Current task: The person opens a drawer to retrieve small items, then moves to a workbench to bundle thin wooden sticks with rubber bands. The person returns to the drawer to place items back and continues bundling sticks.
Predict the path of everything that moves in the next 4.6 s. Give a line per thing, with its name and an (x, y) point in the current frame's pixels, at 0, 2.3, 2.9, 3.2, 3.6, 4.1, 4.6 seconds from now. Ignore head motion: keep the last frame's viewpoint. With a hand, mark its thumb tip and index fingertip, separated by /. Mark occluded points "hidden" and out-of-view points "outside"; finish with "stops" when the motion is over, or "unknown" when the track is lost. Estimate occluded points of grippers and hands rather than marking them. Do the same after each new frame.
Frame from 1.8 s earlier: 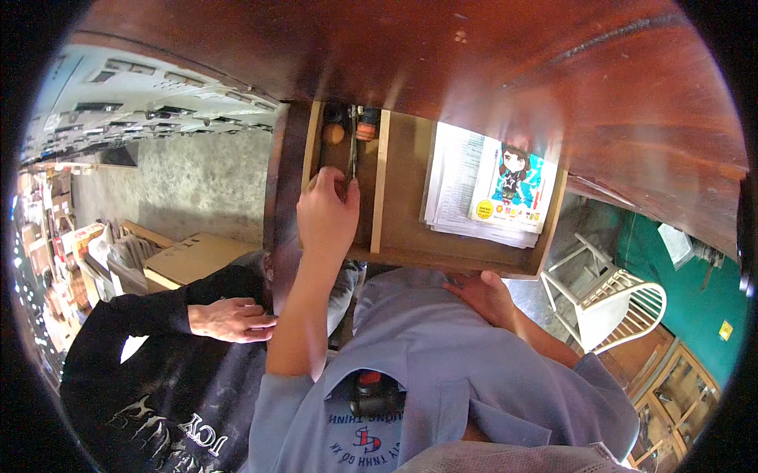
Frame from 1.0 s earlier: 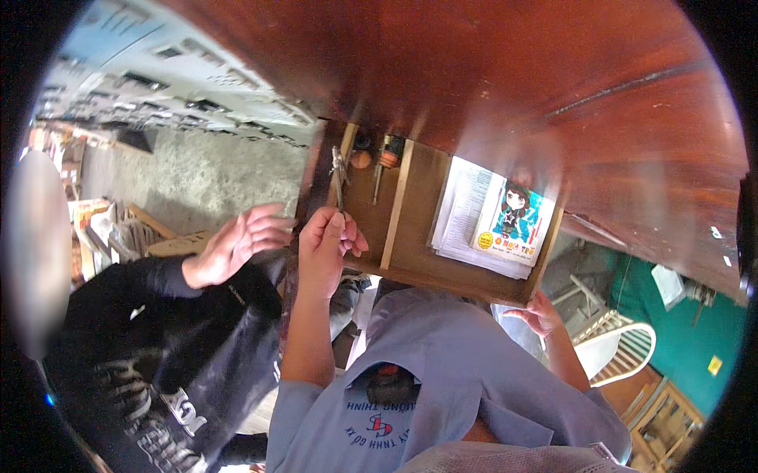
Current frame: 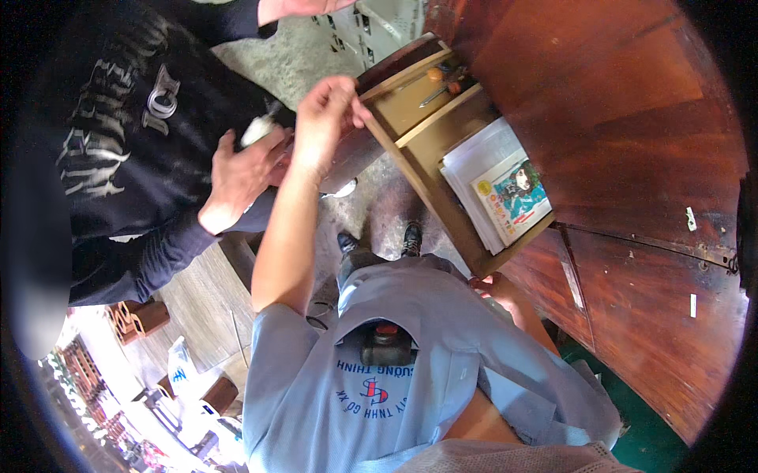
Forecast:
long thin metal tool: hidden hidden hidden (219, 308) (196, 141) (371, 59) (425, 70)
small metal bit: hidden hidden (311, 227) (394, 133) hidden hidden hidden
left hand: (349, 82)/(358, 85) (228, 346)/(225, 348) (235, 315)/(233, 318) (206, 289)/(206, 292) (192, 139)/(198, 141) (357, 56)/(364, 55) (394, 97)/(405, 91)
right hand: (472, 284)/(468, 279) (384, 216)/(386, 212) (312, 229)/(320, 230) (380, 143)/(382, 149) (436, 90)/(432, 97) (424, 116)/(440, 115) (433, 165)/(434, 166)

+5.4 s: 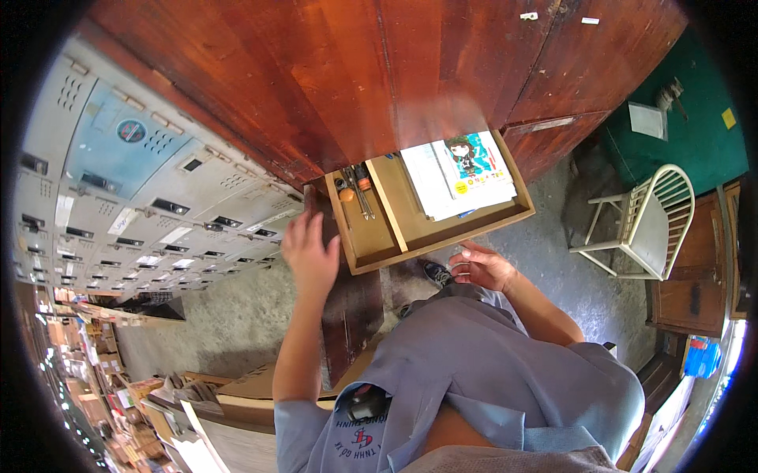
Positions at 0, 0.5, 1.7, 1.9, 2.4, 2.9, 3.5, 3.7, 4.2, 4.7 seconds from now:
wooden drawer with divider: (426, 199) (414, 181) hidden hidden hidden hidden hidden hidden hidden hidden
dark red wooden cabinet door: (346, 296) (335, 277) (409, 299) (395, 263) (403, 199) (420, 187) (405, 167) stops
left hand: (336, 241)/(319, 216) (333, 302)/(318, 292) (370, 269)/(355, 268) (382, 259)/(371, 263) (405, 176)/(386, 191) (424, 240)/(420, 242) (550, 291)/(535, 326) (597, 319)/(600, 350) (680, 348)/(665, 360) (649, 378)/(647, 373)
right hand: (465, 251)/(453, 246) (435, 212)/(429, 214) (423, 175)/(418, 179) (479, 262)/(467, 261) (501, 233)/(481, 221) (460, 162)/(457, 149) (499, 299)/(510, 300) (580, 365)/(593, 361) (667, 345)/(660, 357) (637, 396)/(632, 392)

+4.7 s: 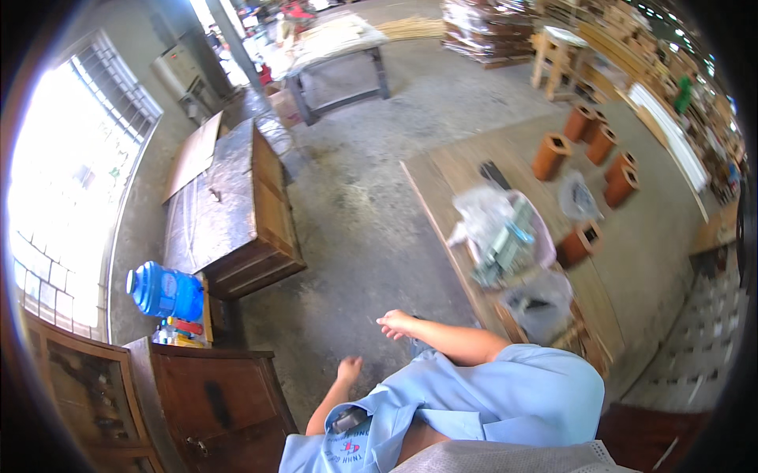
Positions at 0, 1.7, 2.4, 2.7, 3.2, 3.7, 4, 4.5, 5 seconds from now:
left hand: (365, 356)/(362, 360) (265, 125)/(266, 130) (229, 108)/(231, 112) (211, 102)/(212, 105) (220, 97)/(221, 99) (221, 87)/(222, 89) (239, 75)/(240, 77) (268, 40)/(271, 37) (272, 44)/(281, 41)
right hand: (371, 321)/(376, 326) (277, 87)/(279, 89) (247, 91)/(250, 94) (261, 92)/(263, 93) (255, 88)/(257, 89) (248, 76)/(252, 76) (265, 55)/(270, 52) (273, 51)/(282, 46) (269, 45)/(271, 43)

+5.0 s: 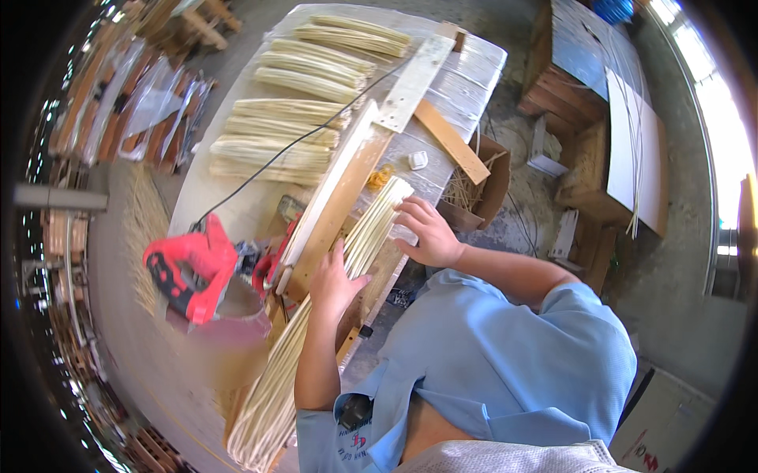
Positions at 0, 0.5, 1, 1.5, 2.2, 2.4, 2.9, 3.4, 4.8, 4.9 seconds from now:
bundle of long pale sticks: (317, 302) (316, 316) (309, 330) stops
clump of yellow rubber bands: (379, 179) (379, 179) (384, 179) (389, 167) hidden hidden hidden hidden (381, 179) (381, 179)
single yellow rubber band: hidden hidden hidden hidden (394, 177) (393, 172) (399, 157) (458, 124) (460, 221) (456, 226)
left hand: (368, 278)/(338, 241) (375, 245)/(350, 227) (360, 221)/(346, 216) (387, 172)/(378, 165) (388, 172)/(385, 175) (386, 167)/(381, 172) (401, 158)/(398, 163) (400, 149)/(398, 157) (374, 210)/(367, 214) (371, 220)/(367, 222)
right hand: (400, 240)/(393, 218) (397, 196)/(400, 196) (394, 185)/(397, 186) (394, 164)/(396, 169) (394, 169)/(395, 169) (396, 170)/(393, 170) (404, 155)/(400, 159) (468, 110)/(470, 129) (411, 251)/(407, 252) (410, 261)/(407, 261)

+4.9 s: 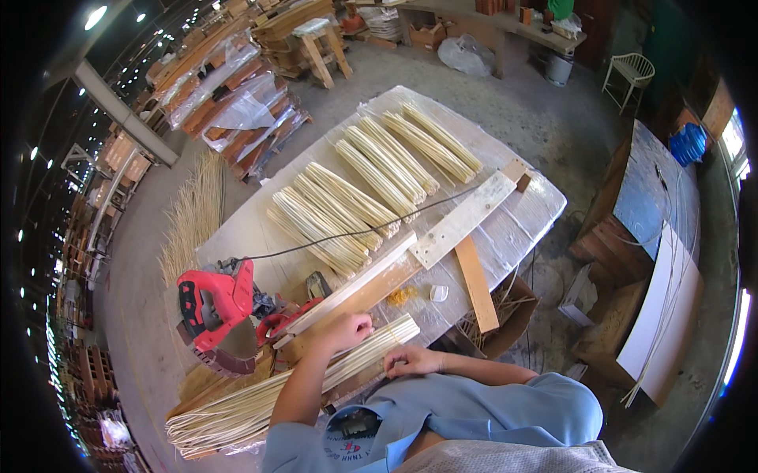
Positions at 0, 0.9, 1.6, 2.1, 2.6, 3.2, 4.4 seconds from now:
bundle of long pale sticks: (290, 383) (305, 368) (308, 363) (326, 369) (327, 370) (320, 382) (314, 377)
single yellow rubber band: (443, 362) (433, 410) (413, 394) (430, 391) hidden hidden (395, 350)
left hand: (373, 329)/(370, 329) (383, 360)/(381, 331) (376, 359)/(378, 348) (401, 344)/(407, 337) (406, 338)/(410, 334) (403, 341)/(405, 339) (309, 429)/(294, 378)
right hand: (390, 375)/(389, 373) (382, 400)/(375, 401) (368, 365)/(369, 344) (427, 351)/(443, 334) (423, 327)/(438, 338) (433, 311)/(418, 346) (405, 355)/(396, 333)

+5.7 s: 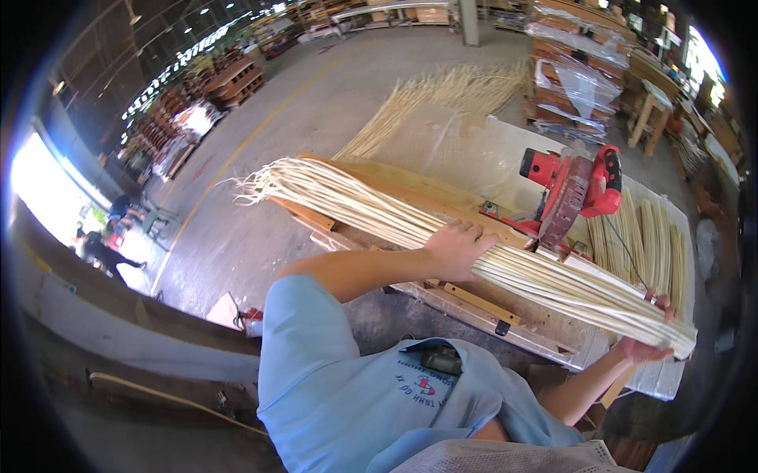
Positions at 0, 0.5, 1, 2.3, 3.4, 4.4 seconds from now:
bundle of long pale sticks: (474, 251) (569, 256) (573, 242) (546, 220) (545, 223) (527, 219)
single yellow rubber band: hidden (656, 298) (642, 278) (593, 239) (590, 235) (495, 211)
left hand: (475, 277)/(495, 239) (455, 242)/(474, 202) (456, 232)/(474, 191) (452, 224)/(462, 184) (449, 224)/(461, 184) (463, 226)/(475, 189)
right hand: (669, 351)/(674, 315) (673, 333)/(680, 276) (632, 293)/(640, 234) (653, 264)/(645, 216) (634, 275)/(640, 219) (483, 210)/(498, 184)

